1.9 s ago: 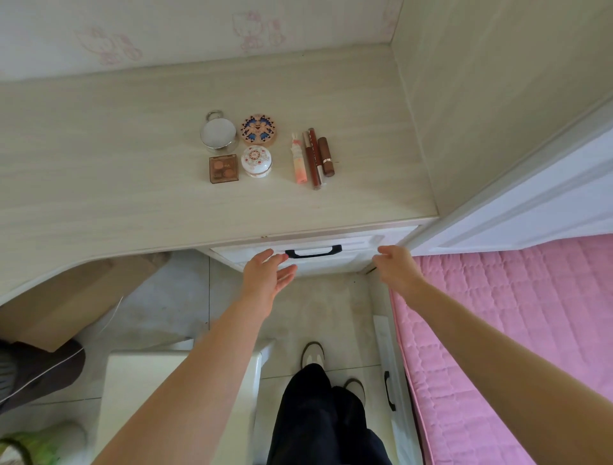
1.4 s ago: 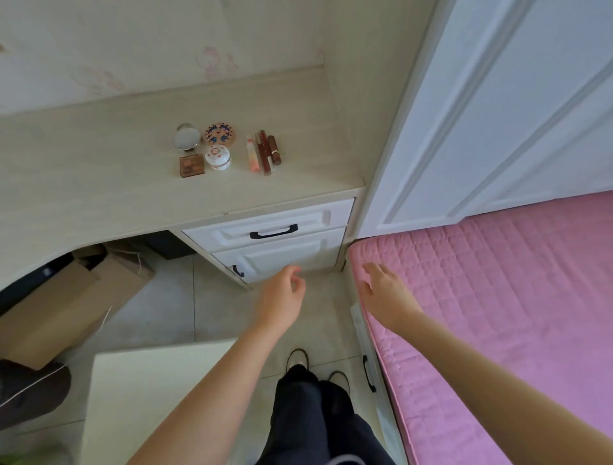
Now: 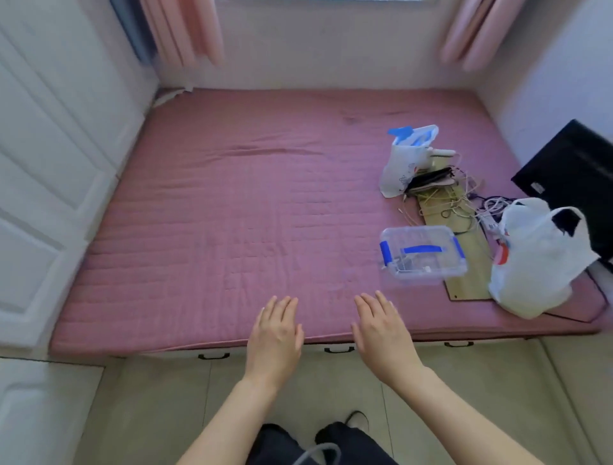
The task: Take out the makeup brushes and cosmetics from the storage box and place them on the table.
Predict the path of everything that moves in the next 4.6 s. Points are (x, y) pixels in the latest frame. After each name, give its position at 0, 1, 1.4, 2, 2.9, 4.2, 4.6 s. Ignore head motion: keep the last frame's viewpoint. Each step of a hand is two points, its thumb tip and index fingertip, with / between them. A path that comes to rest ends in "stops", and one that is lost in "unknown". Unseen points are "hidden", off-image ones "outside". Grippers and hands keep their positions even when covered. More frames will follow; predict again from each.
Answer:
left hand: (298, 334)/(293, 306) (415, 247)/(413, 233) (404, 244)/(399, 236) (394, 254)/(383, 246) (385, 248)/(381, 251) (395, 253)/(389, 241) (420, 251)/(416, 248)
right hand: (357, 335)/(362, 307) (479, 258)/(483, 244) (466, 237)/(467, 226) (452, 247)/(456, 236) (457, 249)/(457, 243) (443, 249)/(441, 238) (431, 257)/(429, 248)

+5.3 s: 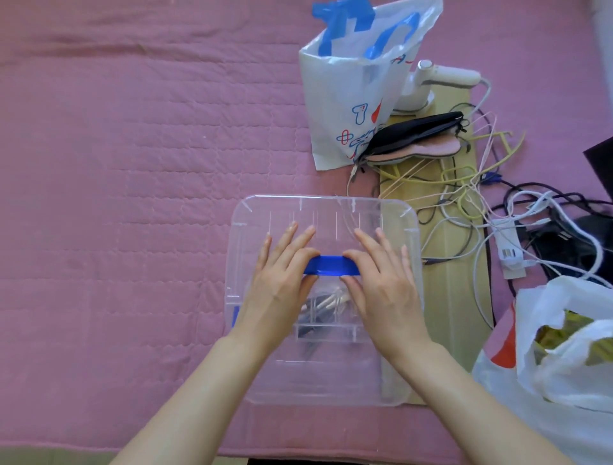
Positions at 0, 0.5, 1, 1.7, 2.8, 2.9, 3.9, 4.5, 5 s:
clear box lid with blue handle: (328, 266) (327, 201) (329, 224) stops
pair of grey and white makeup pencils: (297, 306) (297, 306) (297, 306) (297, 306) (297, 306) (297, 306) (312, 300) (303, 308) (301, 304)
pair of small clear square eyeshadow pots: hidden (357, 318) (357, 318) (357, 318) (357, 318) (357, 318) (348, 336) hidden hidden
left hand: (314, 271)/(315, 257) (311, 208)/(310, 197) (309, 222)/(314, 216) (301, 220)/(309, 196) (295, 354)/(297, 347) (297, 343)/(298, 337) (291, 312)/(297, 298) (291, 322)/(290, 318) (286, 314)/(284, 309)
right hand: (347, 279)/(349, 260) (342, 210)/(342, 195) (341, 226)/(338, 216) (340, 221)/(349, 205) (350, 348)/(349, 321) (351, 349)/(349, 326) (357, 343)/(358, 310) (357, 342)/(352, 323) (355, 343)/(347, 324)

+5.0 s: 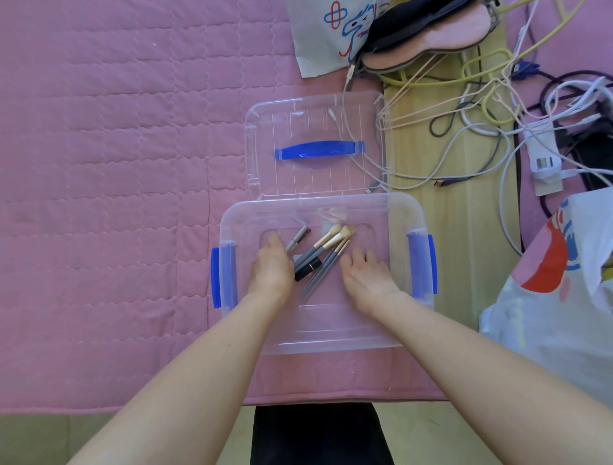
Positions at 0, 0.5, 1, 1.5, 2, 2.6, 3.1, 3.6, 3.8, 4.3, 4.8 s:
pair of grey and white makeup pencils: (295, 243) (297, 243) (298, 243) (298, 251) (256, 319) hidden hidden hidden hidden hidden hidden
black lipstick tube: (307, 269) (307, 269) (304, 277) (317, 269) (348, 292) hidden hidden hidden hidden hidden hidden
left hand: (279, 255)/(276, 250) (280, 259)/(279, 256) (288, 257)/(281, 254) (295, 259)/(283, 264) (255, 308)/(270, 328) unknown
right hand: (361, 281)/(350, 261) (346, 279)/(329, 256) (325, 272)/(320, 271) (334, 277)/(329, 260) (331, 300)/(318, 300) unknown

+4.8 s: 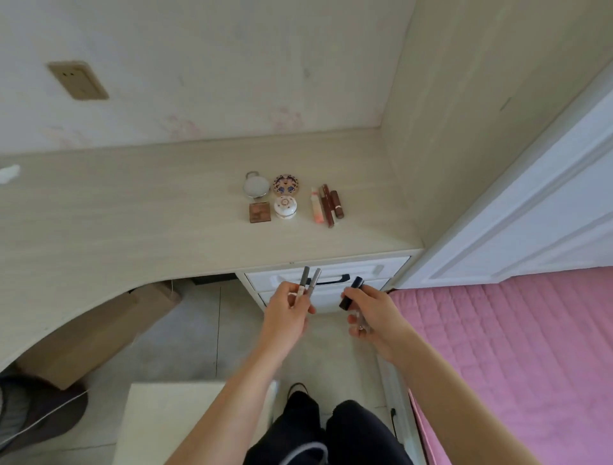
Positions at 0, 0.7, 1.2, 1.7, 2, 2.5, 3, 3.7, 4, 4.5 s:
pair of grey and white makeup pencils: (306, 289) (326, 214) (329, 212) (347, 204) (350, 207) (352, 205) (350, 200) (349, 208) stops
black lipstick tube: (351, 292) (354, 223) (339, 215) (337, 212) stops
pair of small clear square eyeshadow pots: (362, 322) hidden hidden hidden hidden (364, 198) (369, 205) stops
left hand: (305, 292)/(306, 296) (329, 212)/(333, 210) (331, 207)/(334, 203) (351, 196)/(351, 191) (352, 202)/(349, 195) (351, 196)/(349, 192) (352, 194)/(349, 189) (357, 211)/(360, 205) (348, 225)/(354, 213) (372, 270)/(383, 243)
right hand: (343, 293)/(341, 298) (351, 212)/(355, 218) (342, 200)/(349, 204) (373, 212)/(372, 203) (375, 206)/(367, 196) (370, 199)/(362, 183) (375, 216)/(366, 199) (384, 216)/(378, 201) (382, 227)/(385, 209) (390, 291)/(407, 273)

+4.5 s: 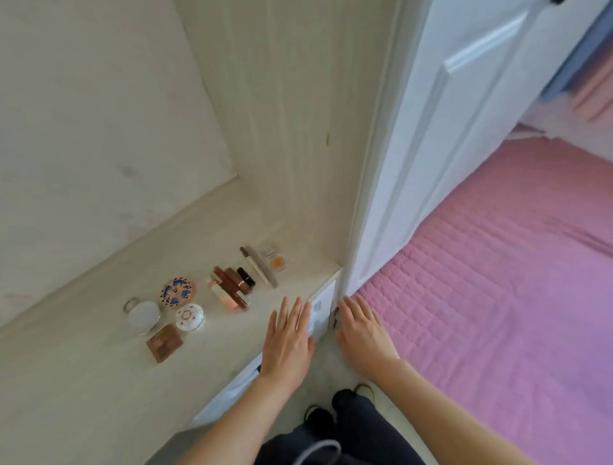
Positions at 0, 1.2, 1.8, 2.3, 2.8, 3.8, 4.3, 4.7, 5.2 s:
left hand: (312, 330)/(306, 297) outside outside outside outside outside outside outside outside
right hand: (340, 336)/(343, 307) outside outside unknown

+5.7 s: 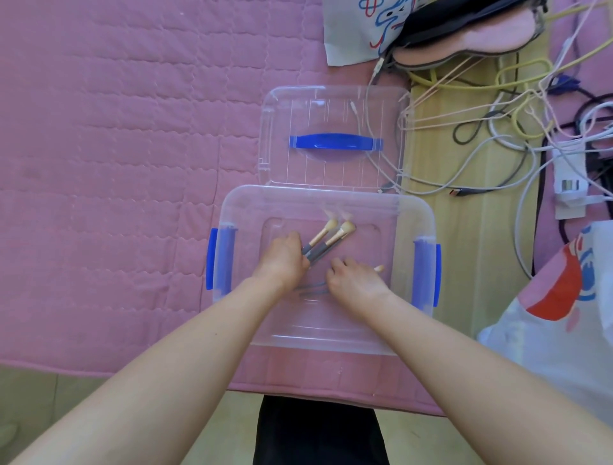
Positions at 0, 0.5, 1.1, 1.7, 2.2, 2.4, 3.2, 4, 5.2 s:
two grey-handled makeup brushes: (314, 241) (300, 239) (309, 251) (288, 248) (236, 273) (180, 293) hidden hidden hidden
bunch of three grey-handled makeup brushes: (337, 279) (339, 252) (347, 258) (341, 255) (362, 262) (371, 313) hidden hidden hidden
left hand: (300, 255)/(298, 252) (302, 262)/(288, 253) (301, 265)/(303, 261) (280, 269)/(285, 272) (236, 334)/(235, 336) (170, 364)/(160, 409) unknown
right hand: (341, 275)/(338, 271) (340, 255)/(338, 255) (354, 264)/(355, 272) (346, 256)/(349, 253) (353, 277)/(350, 304) (365, 331)/(321, 345) unknown

